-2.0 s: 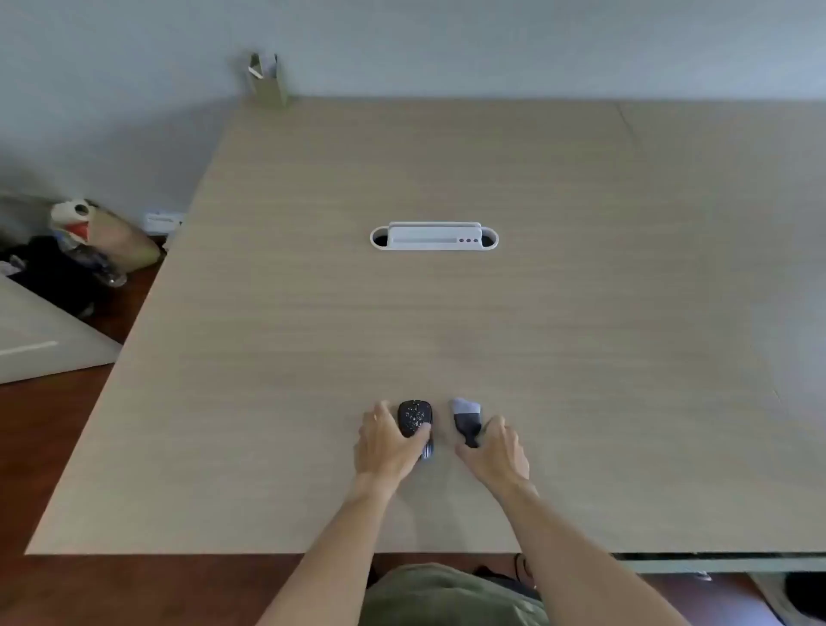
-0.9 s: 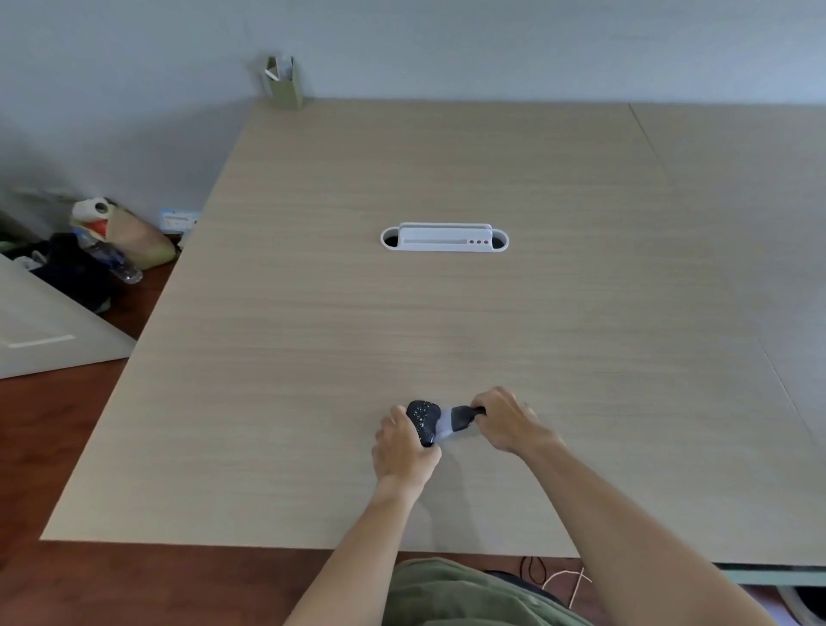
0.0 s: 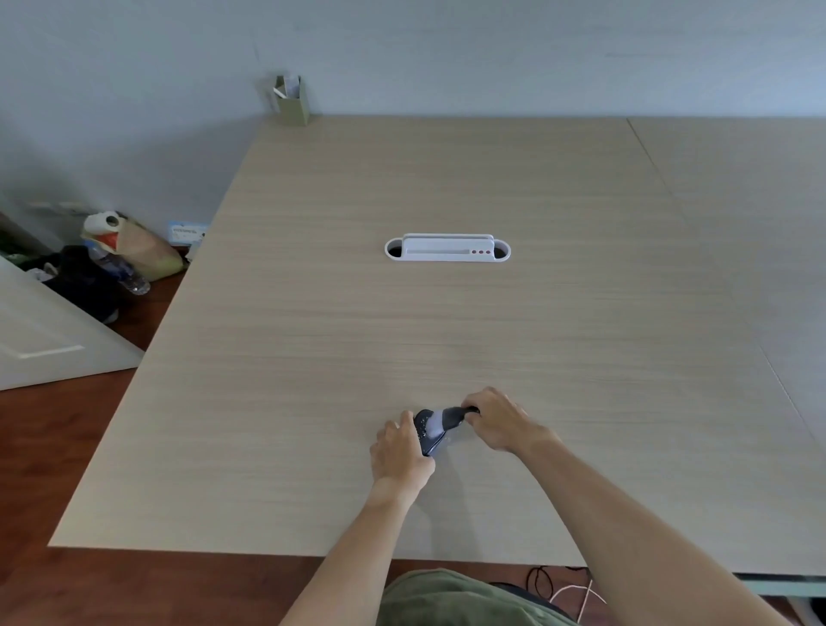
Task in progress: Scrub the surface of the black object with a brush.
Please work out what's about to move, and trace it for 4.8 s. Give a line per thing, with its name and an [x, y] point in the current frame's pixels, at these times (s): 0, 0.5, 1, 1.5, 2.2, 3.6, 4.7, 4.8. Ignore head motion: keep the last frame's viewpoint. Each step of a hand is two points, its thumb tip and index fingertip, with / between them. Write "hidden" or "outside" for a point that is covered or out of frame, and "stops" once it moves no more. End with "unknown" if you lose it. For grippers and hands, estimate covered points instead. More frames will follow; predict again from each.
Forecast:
black computer mouse: [426, 432] [428, 432] [431, 434] [425, 435] [433, 448] [413, 422] [410, 432] [408, 432]
small black brush with pale bristles: [452, 417] [459, 426] [463, 417] [450, 423] [434, 425] [445, 428] [445, 445] [437, 437]
left hand: [420, 456]/[411, 424] [419, 456]/[413, 420] [410, 458]/[418, 420] [409, 457]/[417, 421] [397, 458]/[409, 422] [423, 448]/[395, 414] [390, 455]/[419, 406] [388, 452]/[422, 407]
right hand: [476, 415]/[467, 421] [482, 414]/[471, 417] [486, 404]/[470, 404] [475, 408]/[461, 413] [459, 414]/[442, 412] [473, 429]/[459, 433] [471, 448]/[466, 452] [461, 438]/[458, 447]

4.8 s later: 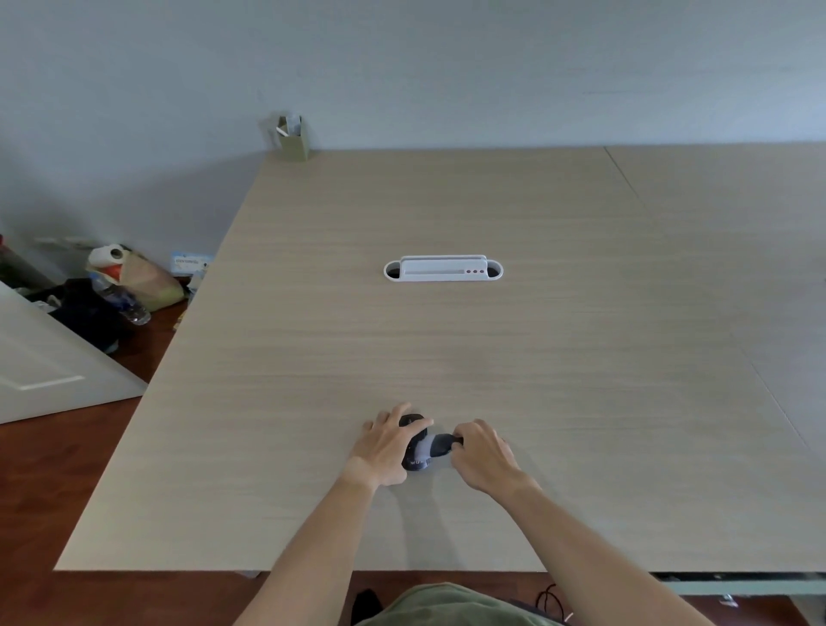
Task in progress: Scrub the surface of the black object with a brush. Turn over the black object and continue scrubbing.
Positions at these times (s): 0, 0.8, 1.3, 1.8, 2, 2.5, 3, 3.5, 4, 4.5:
small black brush with pale bristles: [440, 445] [431, 443] [444, 453] [453, 433] [424, 442] [444, 427] [459, 425] [445, 440] [450, 424] [437, 437]
left hand: [393, 463]/[425, 418] [389, 447]/[413, 415] [402, 458]/[405, 423] [400, 459]/[395, 429] [408, 453]/[396, 431] [406, 465]/[393, 431] [406, 465]/[396, 430] [406, 467]/[397, 430] [405, 467]/[396, 429] [400, 464]/[405, 425]
right hand: [464, 446]/[461, 454] [453, 440]/[447, 438] [463, 447]/[457, 441] [472, 437]/[462, 428] [450, 442]/[436, 435] [463, 432]/[457, 422] [477, 431]/[472, 421] [466, 436]/[456, 433] [476, 427]/[461, 423] [458, 431]/[454, 436]

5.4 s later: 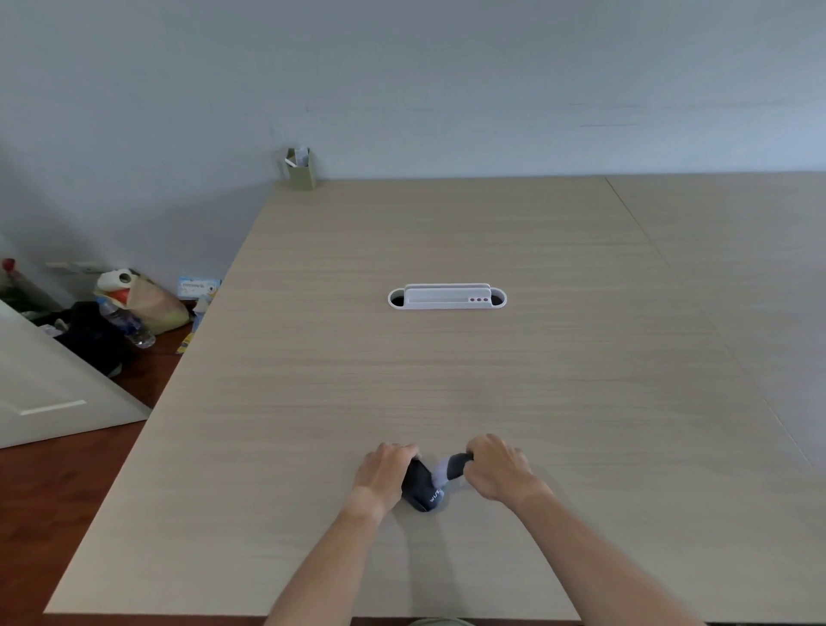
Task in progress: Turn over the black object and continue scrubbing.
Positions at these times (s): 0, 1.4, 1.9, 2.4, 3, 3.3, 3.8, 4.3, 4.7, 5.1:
small black brush with pale bristles: [456, 466] [452, 463] [446, 466] [439, 446] [441, 440] [438, 440] [442, 458] [453, 452] [448, 459] [447, 458]
left hand: [390, 482]/[415, 455] [446, 507]/[411, 456] [439, 513]/[409, 472] stops
right hand: [482, 469]/[478, 473] [471, 464]/[467, 468] [466, 465]/[462, 473] [462, 448]/[457, 454] [464, 443]/[459, 439] [457, 445]/[452, 439] [472, 464]/[471, 467] [472, 455]/[470, 457] stops

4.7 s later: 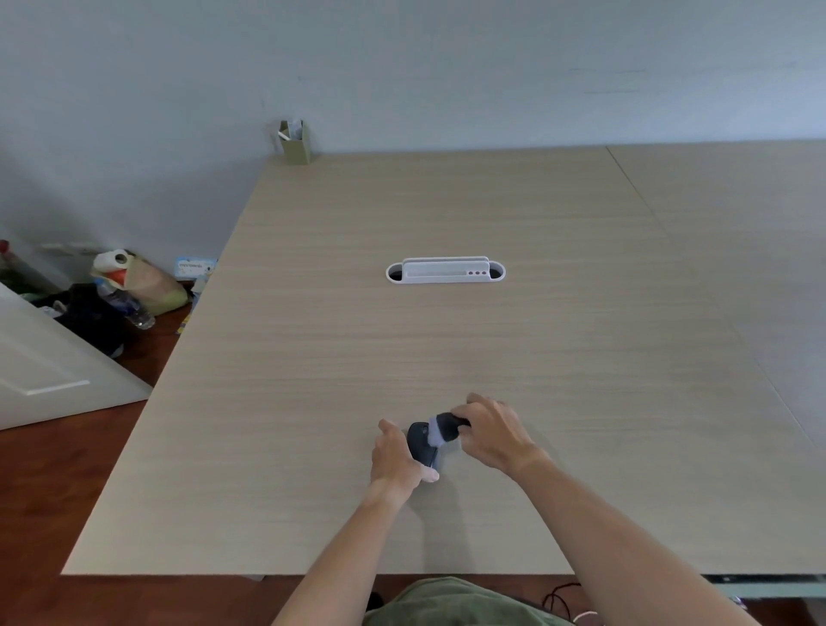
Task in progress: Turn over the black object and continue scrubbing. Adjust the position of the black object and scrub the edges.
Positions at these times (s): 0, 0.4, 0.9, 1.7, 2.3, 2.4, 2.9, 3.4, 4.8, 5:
small black brush with pale bristles: [447, 426] [446, 426] [437, 437] [443, 435] [440, 426] [452, 432] [455, 424] [440, 446] [442, 422] [430, 432]
left hand: [442, 478]/[400, 437] [441, 481]/[403, 439] [428, 476]/[411, 437] [431, 477]/[417, 437] [416, 477]/[419, 448] [415, 476]/[420, 438] [412, 469]/[416, 434] [414, 476]/[418, 437] [430, 468]/[412, 417] [424, 474]/[417, 414]
right hand: [472, 427]/[466, 431] [469, 426]/[464, 428] [458, 433]/[451, 434] [468, 432]/[455, 436] [465, 424]/[461, 427] [473, 428]/[468, 429] [474, 425]/[472, 426] [457, 447]/[455, 445] [461, 427]/[457, 426] [454, 437]/[447, 445]

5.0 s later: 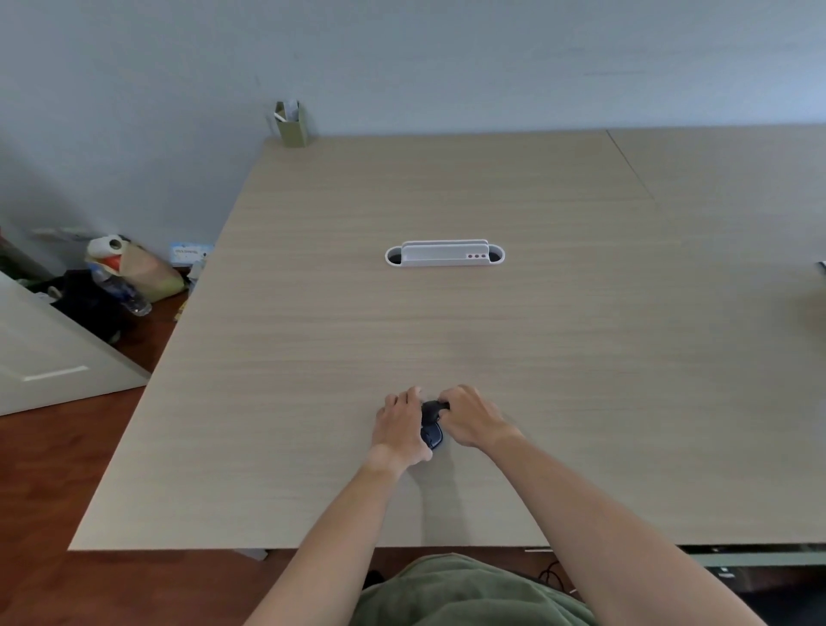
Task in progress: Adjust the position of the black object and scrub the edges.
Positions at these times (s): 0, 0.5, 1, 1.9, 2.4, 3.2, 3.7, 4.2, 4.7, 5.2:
small black brush with pale bristles: [431, 410] [443, 404] [439, 418] [454, 400] [443, 405] [456, 391] [431, 406] [457, 387] [457, 401] [441, 409]
left hand: [425, 452]/[418, 394] [416, 453]/[416, 383] [412, 444]/[429, 379] [442, 446]/[414, 406] [440, 446]/[412, 408] [437, 450]/[411, 415] [431, 452]/[411, 412] [421, 451]/[413, 407] [402, 426]/[417, 402] [434, 453]/[412, 402]
right hand: [454, 415]/[448, 423] [462, 405]/[459, 404] [461, 416]/[458, 423] [474, 401]/[465, 397] [461, 403]/[455, 396] [472, 396]/[469, 393] [450, 405]/[450, 407] [474, 394]/[473, 391] [472, 404]/[470, 401] [461, 411]/[459, 414]

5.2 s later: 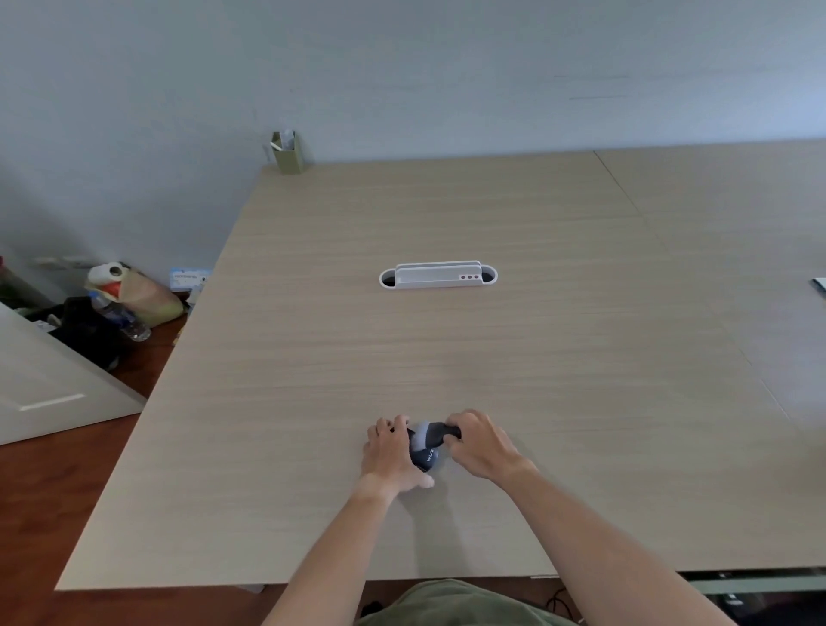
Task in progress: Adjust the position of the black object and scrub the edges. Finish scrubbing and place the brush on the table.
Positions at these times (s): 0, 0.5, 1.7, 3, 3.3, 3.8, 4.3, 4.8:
small black brush with pale bristles: [435, 434] [451, 427] [441, 450] [450, 435] [454, 436] [446, 465] [444, 438] [434, 446]
left hand: [429, 479]/[407, 427] [429, 478]/[415, 421] [418, 490]/[415, 411] [419, 498]/[412, 406] [422, 494]/[410, 410] [423, 496]/[411, 412] [422, 498]/[414, 417] [423, 494]/[416, 425]
right hand: [455, 435]/[453, 438] [466, 430]/[465, 428] [460, 450]/[454, 447] [463, 441]/[465, 443] [469, 445]/[467, 440] [469, 468]/[464, 464] [462, 448]/[457, 441] [449, 450]/[450, 450]

